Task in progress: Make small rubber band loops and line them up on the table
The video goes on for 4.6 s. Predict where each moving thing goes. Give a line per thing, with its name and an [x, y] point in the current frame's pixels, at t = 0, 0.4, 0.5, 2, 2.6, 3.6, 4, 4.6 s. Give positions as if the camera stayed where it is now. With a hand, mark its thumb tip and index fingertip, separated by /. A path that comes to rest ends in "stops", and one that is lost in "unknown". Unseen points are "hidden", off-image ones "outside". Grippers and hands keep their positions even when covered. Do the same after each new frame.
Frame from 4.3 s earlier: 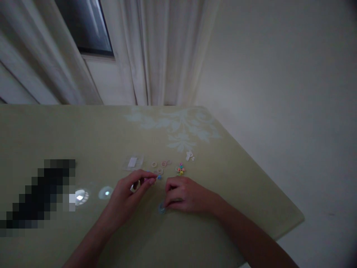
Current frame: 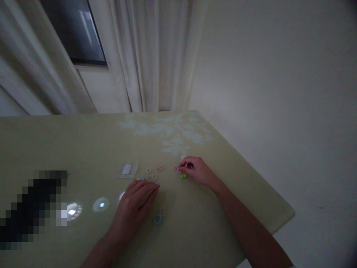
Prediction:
green rubber band bundle: hidden hidden hidden [164, 197] [163, 192] [160, 191] stops
left hand: [155, 191]/[159, 188] [157, 193]/[159, 190] [156, 192]/[158, 192] [157, 191]/[155, 191] [164, 192]/[162, 196] [165, 192]/[163, 193] [163, 193]/[161, 191] [161, 193]/[157, 192]
right hand: [178, 169]/[178, 169] [178, 171]/[177, 169] [175, 177]/[174, 174] [167, 197]/[167, 195] [168, 191]/[168, 191] [163, 189]/[165, 191] [162, 193]/[162, 189] [160, 196]/[159, 191]

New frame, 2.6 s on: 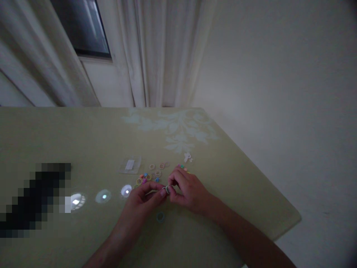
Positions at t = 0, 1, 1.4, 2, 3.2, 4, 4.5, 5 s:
green rubber band bundle: [167, 190] [163, 189] [163, 187] [161, 189] [165, 191] [165, 198] [170, 199] [171, 207]
left hand: [168, 189]/[165, 193] [168, 190]/[166, 190] [166, 190]/[164, 188] [165, 191]/[161, 190] [168, 195]/[164, 194] [168, 204]/[163, 206] [159, 188]/[161, 184] [132, 180]/[132, 181]
right hand: [171, 189]/[171, 189] [167, 187]/[169, 188] [166, 190]/[165, 187] [163, 194]/[162, 188] [166, 192]/[166, 191] [167, 194]/[166, 195] [173, 198]/[173, 198] [174, 205]/[177, 204]

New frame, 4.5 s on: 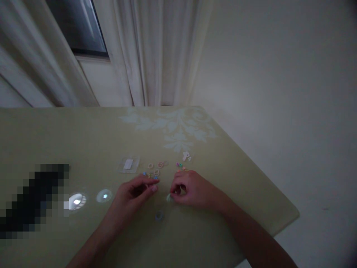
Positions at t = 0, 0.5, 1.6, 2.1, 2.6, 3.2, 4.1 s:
green rubber band bundle: [169, 197] [170, 205] stops
yellow rubber band bundle: hidden hidden [131, 173] [133, 170] [140, 174] [138, 175] [127, 175]
left hand: [157, 186]/[159, 183] [131, 179]/[131, 180] [134, 172]/[133, 169] [135, 169]/[134, 169] [142, 174]/[142, 173] [140, 175]/[138, 172] [131, 174]/[127, 174]
right hand: [172, 197]/[171, 197] [173, 203]/[176, 203] [154, 171]/[154, 170] [146, 175]/[150, 174] [145, 171]/[146, 170] [141, 173]/[140, 174] [152, 184]/[152, 185]

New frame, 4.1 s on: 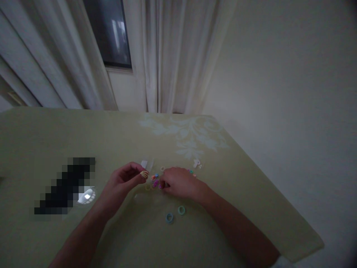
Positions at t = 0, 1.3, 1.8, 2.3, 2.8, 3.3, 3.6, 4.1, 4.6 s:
yellow rubber band bundle: [144, 174] [143, 173] [143, 172] [143, 170] [143, 170] [145, 173] [148, 177] [148, 175] [140, 168]
left hand: [148, 174]/[144, 174] [148, 171]/[146, 171] [147, 170]/[145, 169] [147, 169]/[144, 168] [146, 169]/[144, 168] [148, 170]/[146, 169] [153, 175]/[152, 175] [152, 173]/[152, 170] [142, 167]/[141, 165]
right hand: [163, 187]/[163, 188] [156, 182]/[156, 180] [158, 181]/[161, 182] [157, 180]/[157, 177] [161, 174]/[160, 173] [158, 187]/[160, 182] [155, 172]/[157, 173] [149, 177]/[152, 177] [150, 188]/[149, 183]

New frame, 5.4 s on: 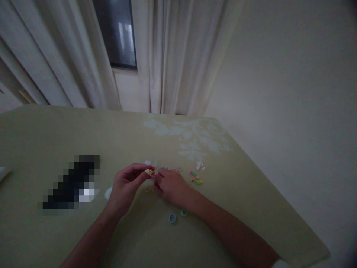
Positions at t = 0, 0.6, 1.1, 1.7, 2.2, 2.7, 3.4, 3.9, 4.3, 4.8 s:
yellow rubber band bundle: [149, 172] [153, 176] [154, 175] [148, 168] [148, 168] [156, 176] [154, 173] [154, 173] [156, 172] [158, 172]
left hand: [151, 171]/[150, 168] [157, 175]/[155, 172] [156, 175]/[156, 172] [151, 168]/[148, 165] [151, 168]/[149, 165] [159, 175]/[157, 173] [158, 173]/[156, 172] [157, 173]/[157, 169] [158, 173]/[158, 168] [160, 173]/[161, 168]
right hand: [154, 186]/[154, 183] [157, 173]/[158, 173] [156, 172]/[157, 172] [149, 190]/[150, 188] [153, 193]/[155, 186] [159, 175]/[161, 175] [155, 175]/[157, 173] [154, 175]/[156, 174] [154, 175]/[157, 176] [157, 174]/[159, 174]

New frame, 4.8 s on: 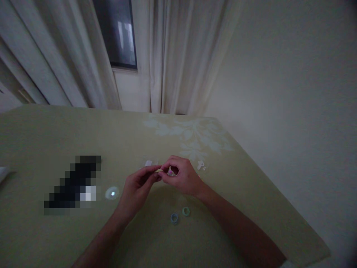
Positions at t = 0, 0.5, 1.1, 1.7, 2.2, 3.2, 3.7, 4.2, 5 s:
blue rubber band bundle: [174, 219] [174, 219] [175, 213] [177, 211] stops
yellow rubber band bundle: [160, 172] [188, 194] [192, 206] [193, 206] [193, 208] stops
left hand: [162, 173]/[163, 168] [171, 195]/[176, 186] [172, 218]/[182, 212] [175, 212]/[184, 204] [175, 213]/[185, 206] [163, 181]/[164, 180] [165, 181]/[167, 176] [170, 178]/[168, 175] [164, 174]/[161, 174]
right hand: [159, 174]/[161, 174] [190, 197]/[190, 197] [194, 213]/[194, 211] [191, 212]/[188, 208] [191, 214]/[187, 209] [175, 178]/[175, 180] [174, 184]/[174, 181] [167, 185]/[167, 183] [168, 171]/[171, 169]

